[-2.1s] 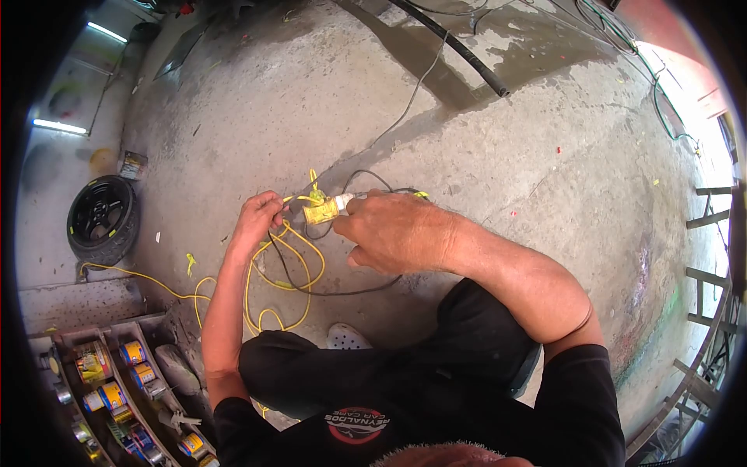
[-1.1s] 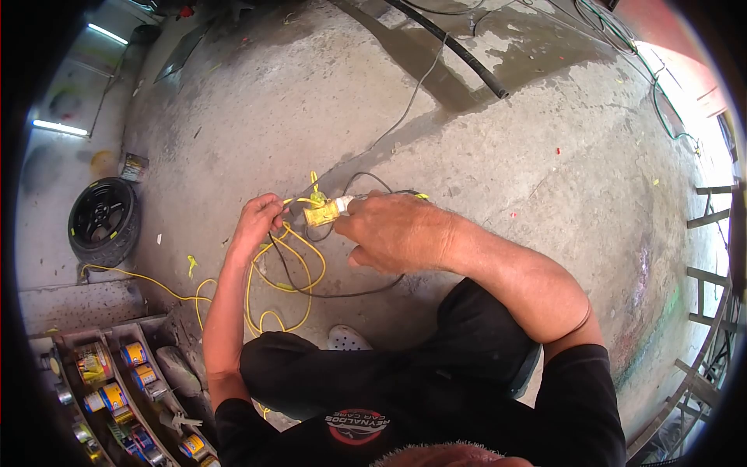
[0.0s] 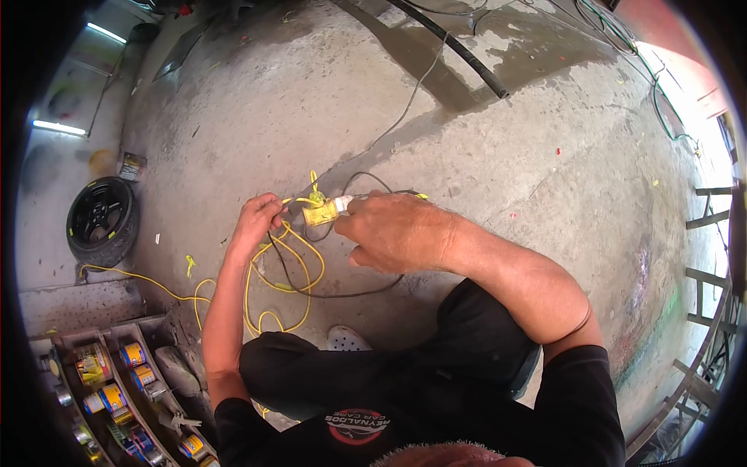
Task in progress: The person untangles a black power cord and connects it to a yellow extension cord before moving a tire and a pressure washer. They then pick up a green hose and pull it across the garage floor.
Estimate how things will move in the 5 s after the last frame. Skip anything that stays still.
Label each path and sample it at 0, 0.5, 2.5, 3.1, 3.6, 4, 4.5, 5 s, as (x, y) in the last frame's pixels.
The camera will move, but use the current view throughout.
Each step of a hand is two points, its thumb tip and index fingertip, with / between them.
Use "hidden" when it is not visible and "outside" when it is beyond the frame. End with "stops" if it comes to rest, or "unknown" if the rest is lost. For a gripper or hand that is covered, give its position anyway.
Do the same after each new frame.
yellow extension cord: (280, 267) (279, 267) (279, 268) (274, 259) (253, 232) (253, 232) hidden hidden
left hand: (278, 204)/(283, 211) (278, 203)/(283, 212) (276, 204)/(281, 211) (288, 205)/(290, 212) (330, 31)/(330, 27) (229, 236)/(212, 252) unknown

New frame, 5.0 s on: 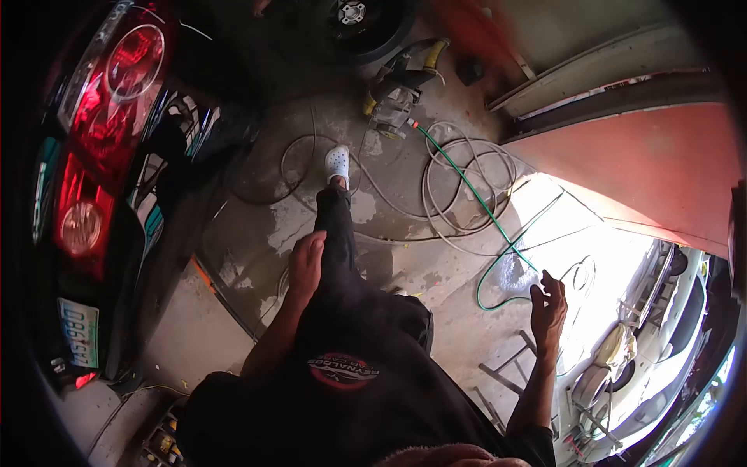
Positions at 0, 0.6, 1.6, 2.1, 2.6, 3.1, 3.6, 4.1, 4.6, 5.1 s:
black tire on black rim: (364, 21) (364, 21) (401, 6) (402, 20) (414, 21) (415, 21) (401, 28) (418, 34) (428, 38) (437, 41)
left hand: (322, 238)/(324, 229) outside outside outside outside (418, 1)/outside outside (429, 5)/outside outside (474, 13)/(477, 1)
right hand: (535, 289)/(544, 273) (490, 169)/(495, 164) outside outside outside outside outside outside (472, 20)/(482, 16) (486, 37)/(496, 42)

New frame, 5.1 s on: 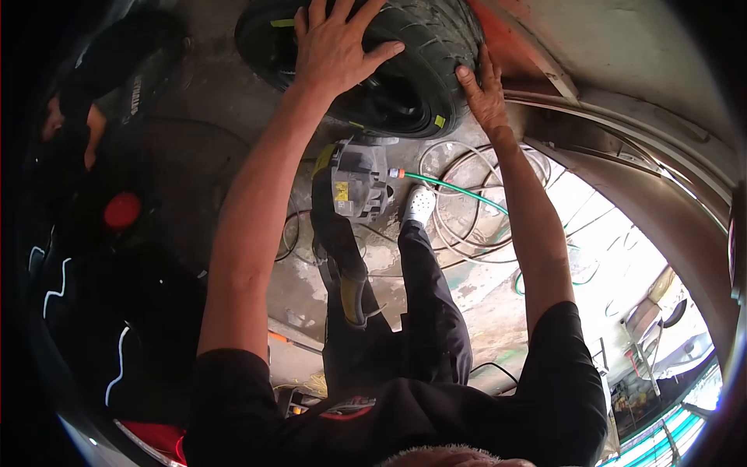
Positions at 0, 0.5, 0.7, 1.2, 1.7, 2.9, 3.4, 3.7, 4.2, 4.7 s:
left hand: (394, 43)/outside (262, 138)/(236, 124) (282, 255)/(268, 243) (343, 366)/(333, 359) (353, 369)/(347, 362) (407, 406)/(401, 401) (414, 409)/(408, 402) (414, 401)/(407, 396) (463, 396)/(453, 391) (482, 391)/(469, 385)
right hand: (456, 71)/(485, 48) (473, 156)/(497, 138) (483, 203)/(506, 184) (497, 256)/(509, 234) (489, 277)/(499, 260) (499, 360)/(509, 348) (524, 376)/(535, 364) (542, 365)/(553, 353) (597, 286)/(602, 266) (620, 255)/(621, 232)

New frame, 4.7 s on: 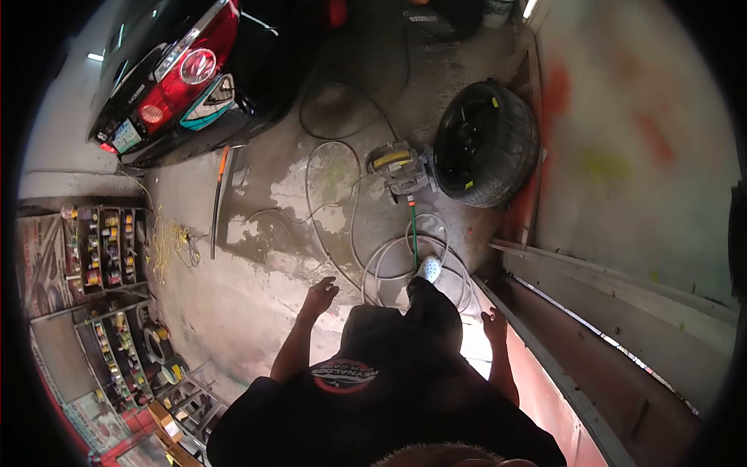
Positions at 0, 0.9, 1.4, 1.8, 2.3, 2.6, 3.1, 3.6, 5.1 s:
left hand: (337, 289)/(333, 279) (302, 408)/(299, 404) (314, 435)/(314, 433) (265, 410)/(264, 406) (228, 369)/(228, 363) (211, 348)/(212, 342) (191, 327)/(193, 322) (191, 352)/(192, 347) (187, 358)/(188, 355)
right hand: (482, 314)/(491, 308) (397, 345)/(406, 336) (351, 359)/(358, 350) (342, 367)/(351, 360) (307, 365)/(319, 361) (283, 380)/(294, 379) (253, 388)/(262, 387) (251, 410)/(258, 411) (258, 381)/(265, 380)

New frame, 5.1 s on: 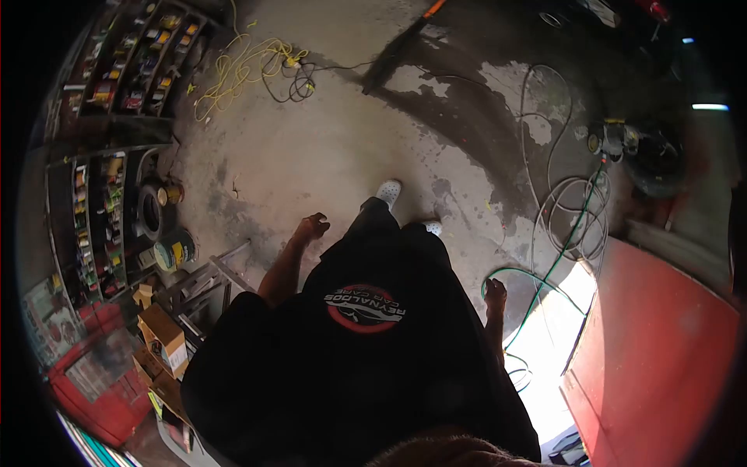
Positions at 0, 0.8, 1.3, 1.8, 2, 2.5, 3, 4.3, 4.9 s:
left hand: (329, 223)/(326, 219) (252, 182)/(256, 183) (246, 211)/(249, 218) (206, 155)/(206, 160) (185, 129)/(189, 133) (182, 140)/(183, 141) (157, 60)/(159, 59) outside outside
right hand: (486, 281)/(489, 281) (424, 217)/(432, 222) (362, 121)/(373, 121) (307, 57)/(318, 57) (288, 28)/(299, 26) (259, 56)/(270, 55) (226, 53)/(236, 53) outside outside

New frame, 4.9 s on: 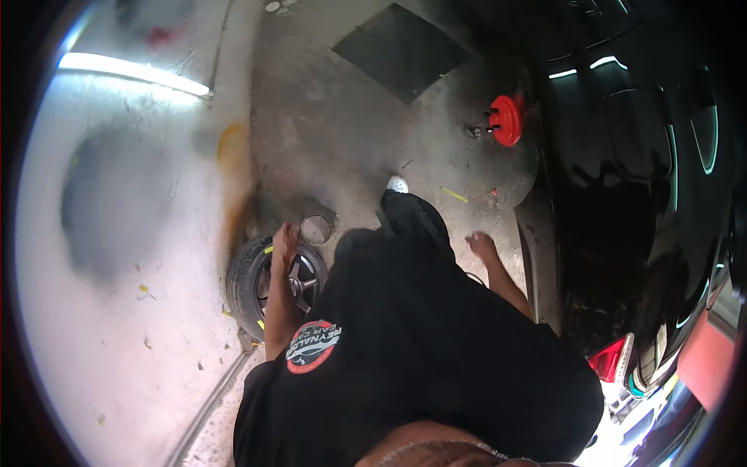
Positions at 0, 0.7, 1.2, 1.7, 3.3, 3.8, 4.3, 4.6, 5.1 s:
black rectangular mat: (400, 51) (400, 51) (400, 51) (400, 51) (389, 67) outside outside outside outside
left hand: (298, 230)/(292, 228) (260, 136)/(257, 136) (290, 10)/(288, 11) (322, 48)/(319, 51) (343, 52)/(343, 55) outside outside (248, 11)/(250, 8) (261, 21)/(255, 20)
right hand: (464, 239)/(472, 239) (436, 188)/(444, 197) (387, 81)/(397, 87) (382, 101)/(388, 105) (361, 72)/(380, 74) (360, 57)/(378, 61) (359, 44)/(378, 47) (368, 45)/(388, 48) (392, 57)/(410, 69)

